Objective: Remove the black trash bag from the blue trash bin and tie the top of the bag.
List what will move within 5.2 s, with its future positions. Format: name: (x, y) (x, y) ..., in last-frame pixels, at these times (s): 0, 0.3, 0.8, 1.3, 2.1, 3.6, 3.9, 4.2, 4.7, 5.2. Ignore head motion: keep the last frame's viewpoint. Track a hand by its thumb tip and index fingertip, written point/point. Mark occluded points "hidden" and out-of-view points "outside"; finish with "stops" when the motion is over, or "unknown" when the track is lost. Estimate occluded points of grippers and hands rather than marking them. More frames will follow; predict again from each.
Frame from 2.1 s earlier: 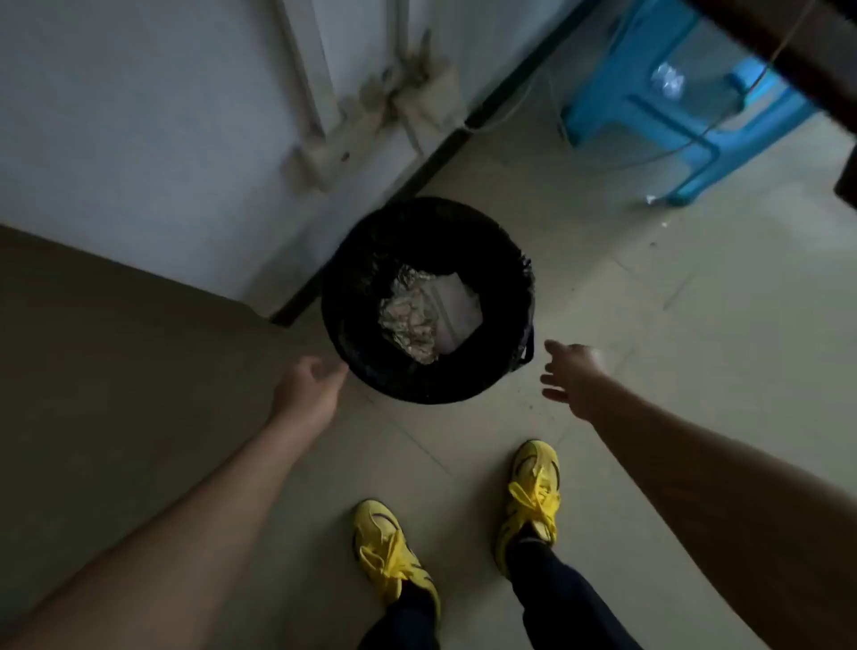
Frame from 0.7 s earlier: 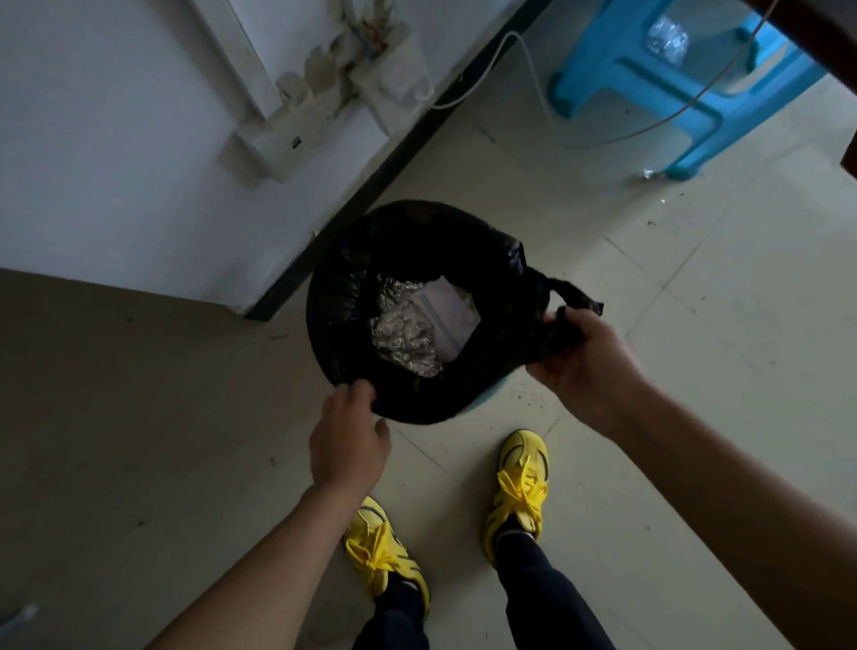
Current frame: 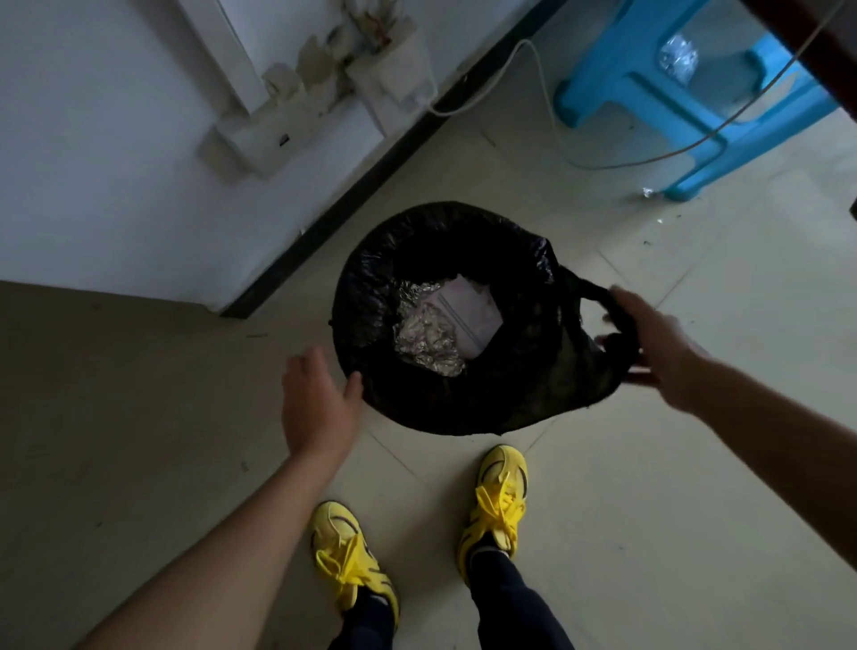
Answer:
black trash bag: (462, 319) (461, 320) (462, 335) (447, 338) (445, 370) (426, 403) (444, 366) (436, 354) (469, 402) outside
blue perforated trash bin: (445, 322) (442, 320) (440, 341) (449, 341) (437, 369) (411, 347) stops
left hand: (355, 377)/(329, 360) (357, 361)/(346, 336) (359, 398)/(347, 369) (364, 396)/(357, 368) (329, 393)/(336, 379) (318, 524)/(316, 524) (303, 407)/(286, 412) (251, 310)/(253, 328) (289, 368)/(299, 398) unknown
right hand: (608, 286)/(596, 323) (558, 286)/(570, 291) (571, 269)/(563, 285) (461, 203)/(472, 222) (400, 272)/(386, 273) (447, 454)/(488, 430) (538, 407)/(524, 417) (556, 339)/(569, 333) (606, 303)/(604, 333) outside

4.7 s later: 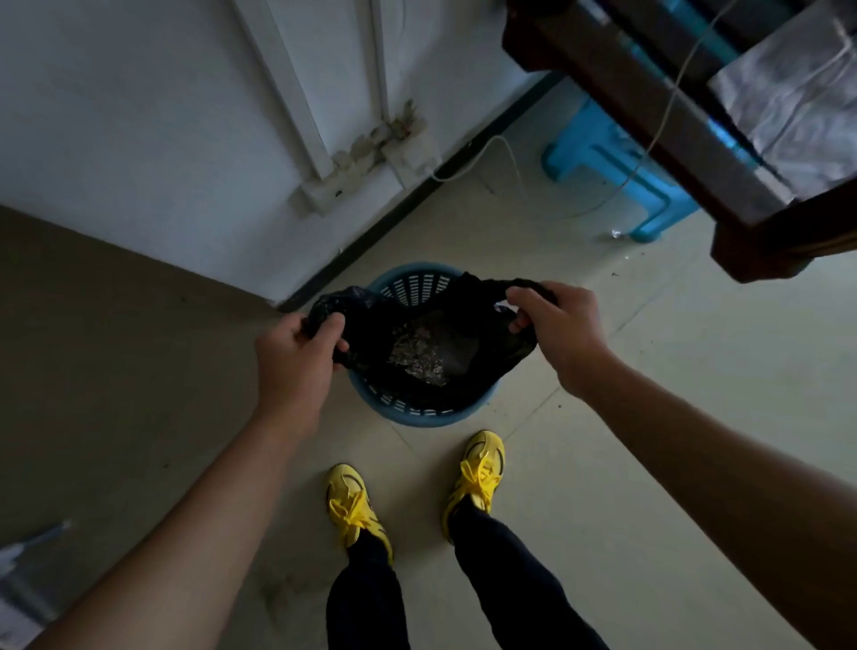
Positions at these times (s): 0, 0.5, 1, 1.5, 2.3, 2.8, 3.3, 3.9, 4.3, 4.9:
black trash bag: (431, 340) (533, 429) outside (638, 509) (587, 444) (593, 436) (575, 455) (572, 448) (580, 462) (568, 454)
left hand: (337, 315)/(342, 330) (383, 366)/(397, 419) (598, 581)/(578, 606) (587, 456)/(555, 425) (572, 423)/(563, 403) (573, 423)/(574, 411) (555, 419)/(554, 411) (557, 433)/(568, 429) (567, 431)/(577, 428) (566, 425)/(556, 422)
right hand: (511, 291)/(509, 308) (776, 320)/(748, 350) outside (772, 432)/(771, 440) (728, 404)/(734, 366) (637, 420)/(633, 403) (593, 444)/(593, 428) (598, 419)/(593, 417) (631, 411)/(629, 426) (592, 420)/(586, 420)

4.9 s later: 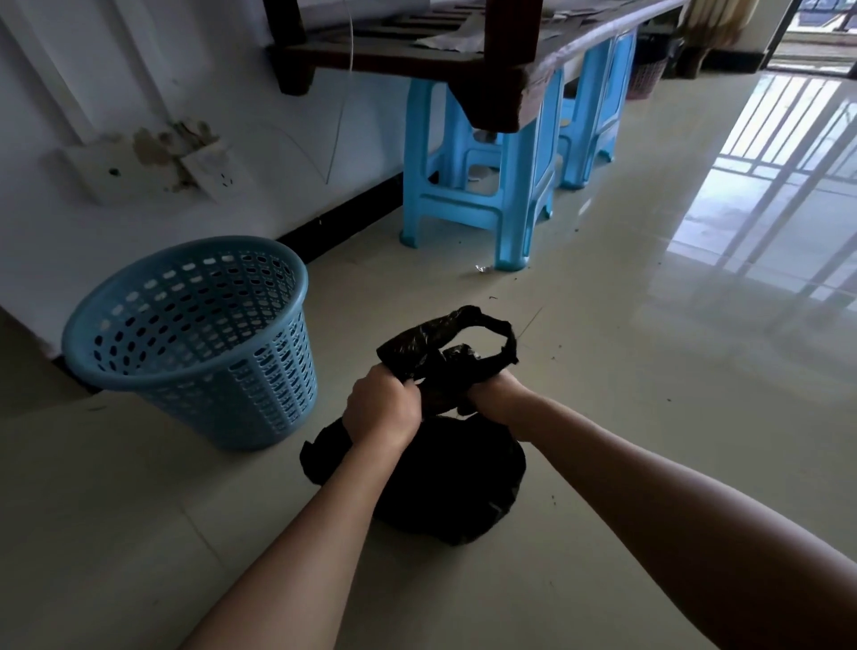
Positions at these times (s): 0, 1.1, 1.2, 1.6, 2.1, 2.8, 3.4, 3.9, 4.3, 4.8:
black trash bag: (442, 456) (434, 461) (436, 459) (436, 467) (429, 448) (443, 452) (442, 453) (452, 484) (445, 492) (429, 460)
left hand: (400, 372)/(394, 383) (411, 393)/(431, 396) (420, 387)/(441, 391) (399, 403)/(398, 413) (367, 357)/(375, 359) (410, 401)/(394, 407) (432, 426)/(397, 445) (400, 365)/(403, 365) (412, 418)/(403, 411) (388, 390)/(413, 388)
right hand: (463, 391)/(457, 395) (446, 401)/(456, 393) (463, 387)/(467, 384) (434, 398)/(459, 388) (467, 334)/(446, 362) (572, 336)/(554, 352) (455, 347)/(445, 383) (443, 405)/(461, 402) (431, 387)/(455, 415) (448, 373)/(438, 392)

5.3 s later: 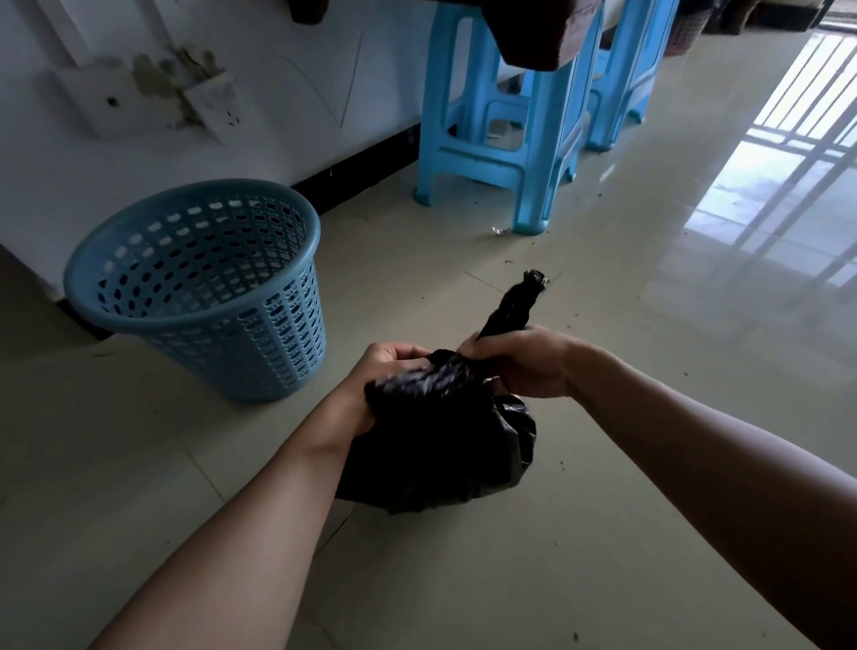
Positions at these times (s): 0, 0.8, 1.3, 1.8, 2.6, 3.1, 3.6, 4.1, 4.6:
black trash bag: (439, 432) (430, 438) (431, 441) (442, 448) (432, 459) (433, 454) (444, 454) (441, 443) (456, 433)
left hand: (432, 364)/(439, 365) (447, 352)/(441, 368) (441, 365)/(439, 369) (454, 380)/(447, 393) (450, 394)/(440, 390) (422, 385)/(431, 390) (417, 390)/(418, 390) (403, 386)/(403, 375) (446, 420)/(445, 408)
right hand: (458, 361)/(458, 362) (474, 323)/(472, 334) (468, 373)/(470, 383) (468, 341)/(473, 367) (456, 379)/(482, 373) (456, 371)/(464, 374) (468, 361)/(474, 363) (498, 336)/(502, 339) (513, 363)/(514, 377)

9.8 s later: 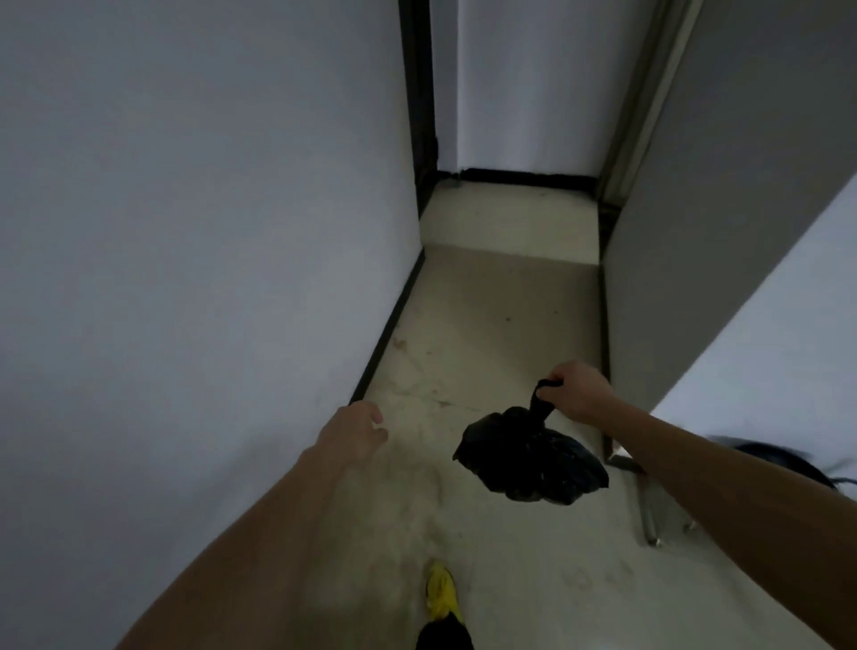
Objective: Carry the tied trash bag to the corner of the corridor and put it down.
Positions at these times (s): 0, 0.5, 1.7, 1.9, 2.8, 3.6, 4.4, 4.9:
black trash bag: (528, 458) (506, 265) (447, 186) (431, 206) (434, 250) (465, 180) hidden hidden
left hand: (387, 436)/(383, 432) (428, 229)/(423, 230) (410, 181)/(408, 186) (406, 205)/(403, 210) (420, 261)/(417, 264) (444, 249)/(439, 258) (569, 466)/(571, 496) outside
right hand: (540, 394)/(551, 401) (514, 223)/(523, 232) (453, 176)/(459, 173) (434, 195)/(439, 196) (441, 242)/(439, 242) (419, 220)/(416, 226) (403, 425)/(387, 443) outside

